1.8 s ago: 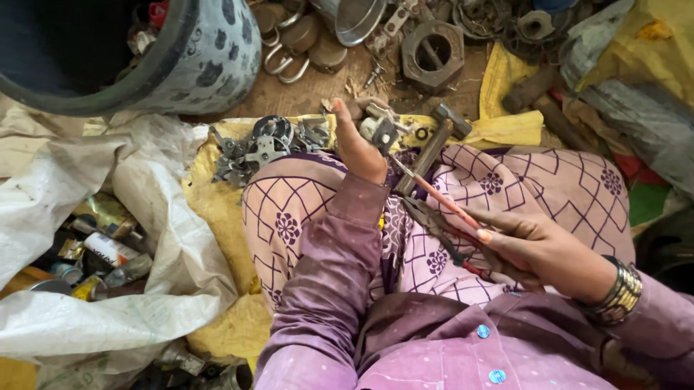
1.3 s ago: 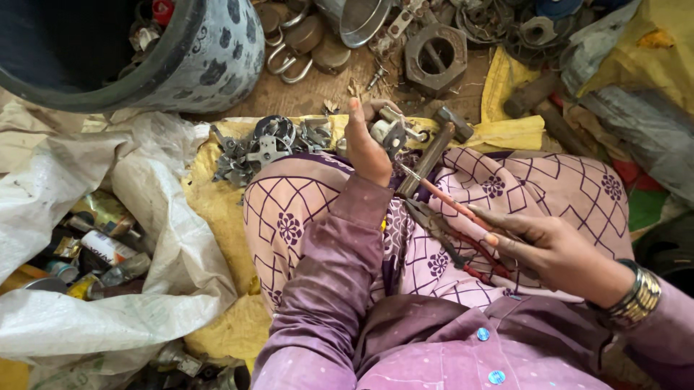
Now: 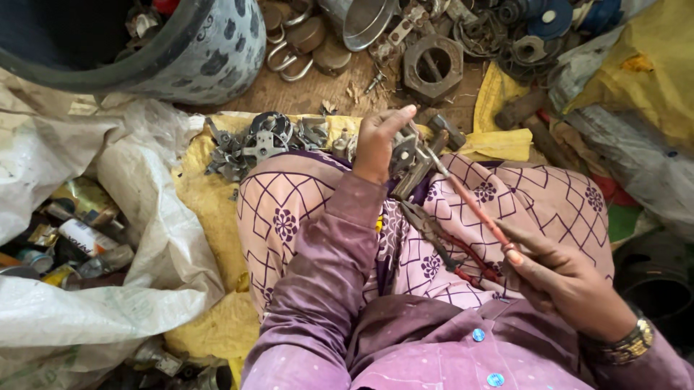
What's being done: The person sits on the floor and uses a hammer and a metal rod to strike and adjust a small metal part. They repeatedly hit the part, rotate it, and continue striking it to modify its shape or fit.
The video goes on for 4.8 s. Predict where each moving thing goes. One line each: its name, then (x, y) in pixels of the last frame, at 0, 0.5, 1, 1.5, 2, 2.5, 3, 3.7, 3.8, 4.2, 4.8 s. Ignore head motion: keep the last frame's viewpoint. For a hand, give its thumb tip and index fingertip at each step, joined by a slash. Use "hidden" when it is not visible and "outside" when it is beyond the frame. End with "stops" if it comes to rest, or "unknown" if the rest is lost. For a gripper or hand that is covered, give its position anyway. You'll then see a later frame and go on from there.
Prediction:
red-handled screwdriver: (477, 209) (470, 208) (470, 207) (470, 206) (481, 209) (476, 202) (474, 197) (473, 188) (476, 187) (466, 198) (419, 183)
small metal and ceramic switch part: (403, 149) (408, 150) (410, 150) (411, 149) (418, 151) (415, 148) (413, 145) (410, 125) (412, 129) (421, 129) (377, 122)
left hand: (407, 109)/(413, 125) (417, 119)/(416, 136) (419, 120)/(418, 137) (419, 118)/(417, 136) (433, 125)/(432, 134) (426, 119)/(425, 131) (422, 116)/(423, 133) (397, 100)/(403, 104) (402, 103)/(406, 107) (416, 105)/(412, 107) (364, 96)/(360, 106)
right hand: (518, 259)/(495, 233) (512, 254)/(487, 237) (513, 251)/(486, 235) (513, 250)/(485, 235) (524, 249)/(497, 240) (515, 250)/(498, 226) (503, 245)/(498, 209) (482, 238)/(490, 211) (488, 239)/(495, 208) (490, 250)/(487, 218) (436, 226)/(433, 192)

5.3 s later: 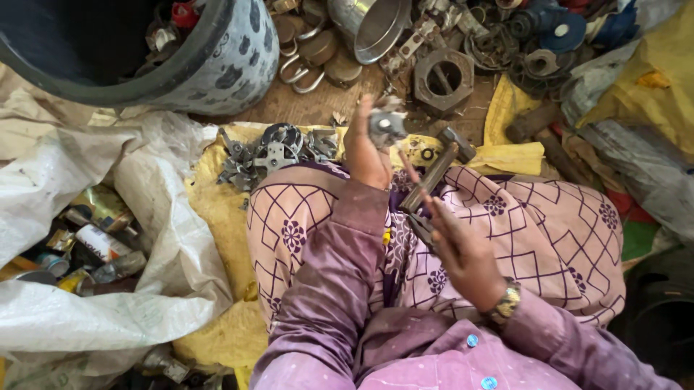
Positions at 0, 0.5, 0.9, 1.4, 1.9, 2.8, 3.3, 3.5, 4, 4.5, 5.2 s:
red-handled screwdriver: (421, 190) (462, 211) (420, 199) (408, 201) (431, 199) (482, 218) (481, 227) (481, 228) (481, 224) (474, 222) (482, 223)
small metal and ceramic switch part: (386, 128) (409, 150) (382, 139) (385, 141) (390, 126) (415, 146) (423, 155) (423, 156) (426, 157) (420, 150) (423, 162)
left hand: (364, 106)/(379, 101) (406, 121)/(424, 119) (367, 120)/(382, 112) (369, 124)/(382, 117) (395, 120)/(388, 105) (411, 112)/(430, 125) (428, 123)/(447, 139) (430, 125)/(445, 143) (433, 125)/(445, 143) (394, 112)/(430, 129) (406, 113)/(439, 149)
right hand: (436, 236)/(438, 201) (480, 250)/(475, 217) (433, 240)/(434, 204) (412, 247)/(421, 209) (441, 244)/(437, 213) (507, 267)/(509, 235) (517, 274)/(514, 240) (517, 276)/(514, 239) (519, 272)/(513, 236) (500, 269)/(498, 237) (505, 261)/(499, 229)

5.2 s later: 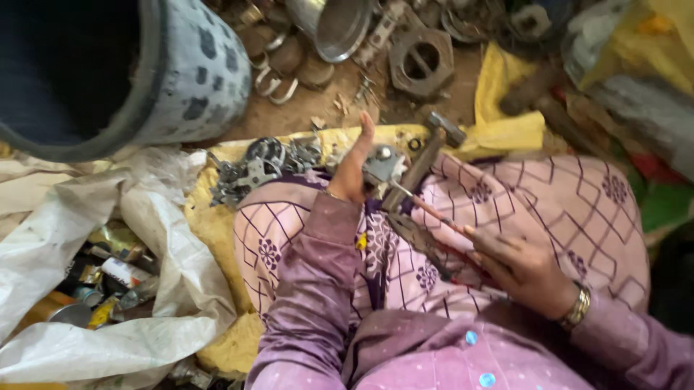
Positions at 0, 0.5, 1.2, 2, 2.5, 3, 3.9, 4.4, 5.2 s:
red-handled screwdriver: (448, 222) (421, 215) (487, 142) (442, 113) (449, 124) (418, 143) (567, 84) (431, 123) (470, 123)
small metal and ceramic switch part: (383, 165) (370, 151) (390, 148) (385, 152) (388, 150) (403, 155) (413, 165) (414, 167) (419, 179)
small dark metal piece: hidden hidden hidden hidden hidden hidden hidden (426, 154) (440, 158)
left hand: (355, 118)/(399, 148) (345, 113)/(387, 133) (370, 125)/(398, 126) (357, 130)/(377, 133) (353, 120)/(382, 128) (371, 123)/(400, 143) (384, 122)/(410, 131) (393, 120)/(420, 160) (390, 130)/(429, 152)
right hand: (476, 260)/(465, 228) (444, 250)/(437, 222) (455, 200)/(464, 192) (403, 171)/(415, 166) (425, 155)/(446, 158) (414, 170)/(425, 159) (526, 101)/(527, 110) (425, 166)/(440, 150) (453, 151)/(452, 156)

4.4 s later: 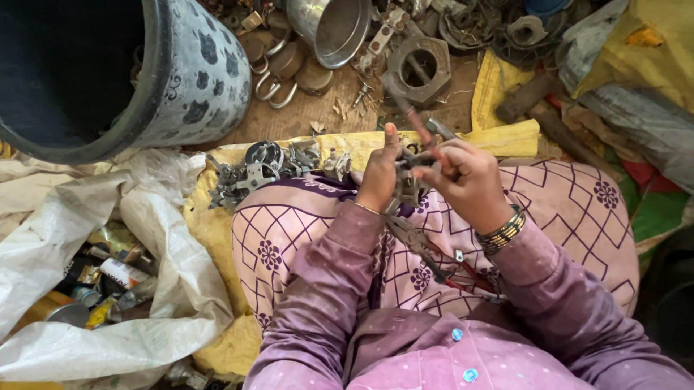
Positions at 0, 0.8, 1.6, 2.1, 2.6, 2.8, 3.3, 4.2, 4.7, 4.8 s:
red-handled screwdriver: (423, 132) (461, 133) (486, 118) (400, 148) (441, 127) (484, 119) (450, 155) (446, 213) (430, 234) (431, 234)
small metal and ceramic switch part: (408, 173) (411, 186) (393, 161) (399, 171) (411, 173) (397, 164) (396, 165) (366, 148) (379, 166) (381, 166)
small dark metal piece: (419, 161) (432, 166) (465, 78) stops
left hand: (387, 128)/(414, 167) (383, 138)/(422, 160) (344, 130)/(387, 145) (368, 136)/(409, 153) (408, 140)/(426, 150) (385, 129)/(413, 144) (383, 131)/(413, 145) (350, 122)/(360, 121) (382, 139)/(391, 137) (384, 140)/(393, 137)
right hand: (417, 174)/(432, 159) (444, 159)/(444, 164) (445, 168)/(447, 167) (408, 178)/(418, 167) (426, 170)/(433, 162) (445, 167)/(452, 158) (418, 196)/(428, 179) (476, 255)/(453, 216) (467, 277)/(450, 254) (465, 273)/(450, 251)

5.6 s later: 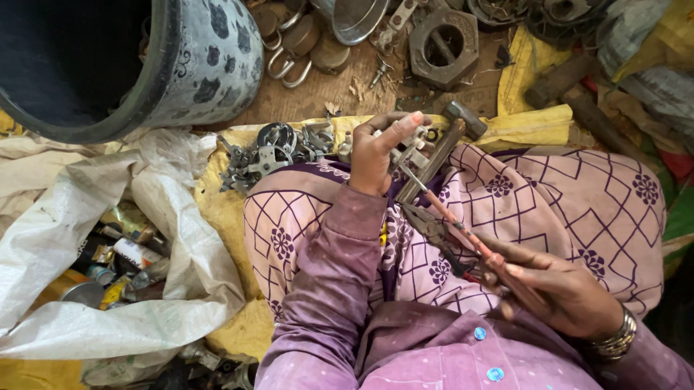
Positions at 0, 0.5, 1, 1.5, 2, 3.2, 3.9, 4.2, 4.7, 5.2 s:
red-handled screwdriver: (461, 227) (460, 230) (462, 218) (498, 198) (476, 201) (458, 240) (463, 239) (466, 238) (476, 231) (482, 232)
small metal and ceramic switch part: (408, 147) (409, 150) (404, 148) (403, 138) (392, 125) (407, 166) (412, 174) stops
left hand: (411, 119)/(417, 117) (420, 125)/(421, 120) (397, 123)/(405, 121) (379, 114)/(414, 102) (376, 107)/(380, 97) (384, 113)/(427, 156) (404, 124)/(432, 166) (408, 127)/(438, 174) (408, 126)/(435, 175) (408, 125)/(431, 173)
right hand: (512, 266)/(477, 238) (504, 274)/(472, 246) (496, 267)/(484, 230) (493, 253)/(484, 245) (477, 256)/(471, 249) (507, 278)/(475, 252) (515, 275)/(480, 251) (523, 270)/(486, 256) (531, 256)/(493, 237) (518, 263)/(492, 234)

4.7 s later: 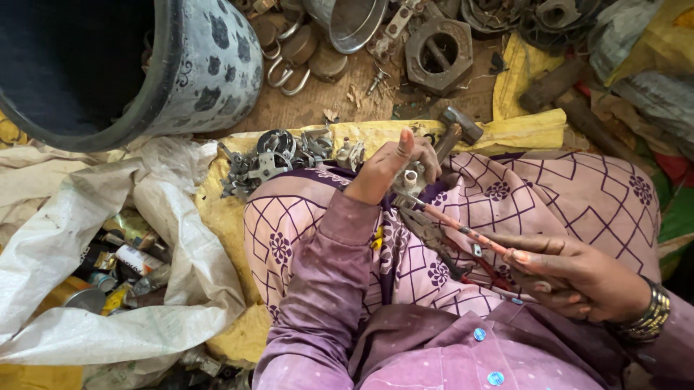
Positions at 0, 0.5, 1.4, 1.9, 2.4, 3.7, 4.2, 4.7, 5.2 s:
red-handled screwdriver: (472, 234) (477, 234) (448, 212) (473, 228) (450, 234) (474, 242) stops
small metal and ceramic switch part: (409, 180) (407, 180) (381, 155) (407, 149) (404, 158) (404, 177) (409, 173) stops
left hand: (402, 132)/(430, 179) (402, 131)/(426, 177) (349, 110)/(387, 129) (391, 140)/(406, 132) (381, 138)/(419, 133) (391, 136)/(424, 159) (405, 141)/(425, 156) (403, 148)/(424, 161) (409, 145)/(427, 157)
right hand: (525, 258)/(489, 240) (513, 264)/(488, 236) (468, 266)/(468, 233) (486, 278)/(480, 249) (479, 293)/(466, 262) (487, 291)/(488, 263) (481, 275)/(476, 247) (512, 266)/(491, 263) (496, 279)/(479, 247)

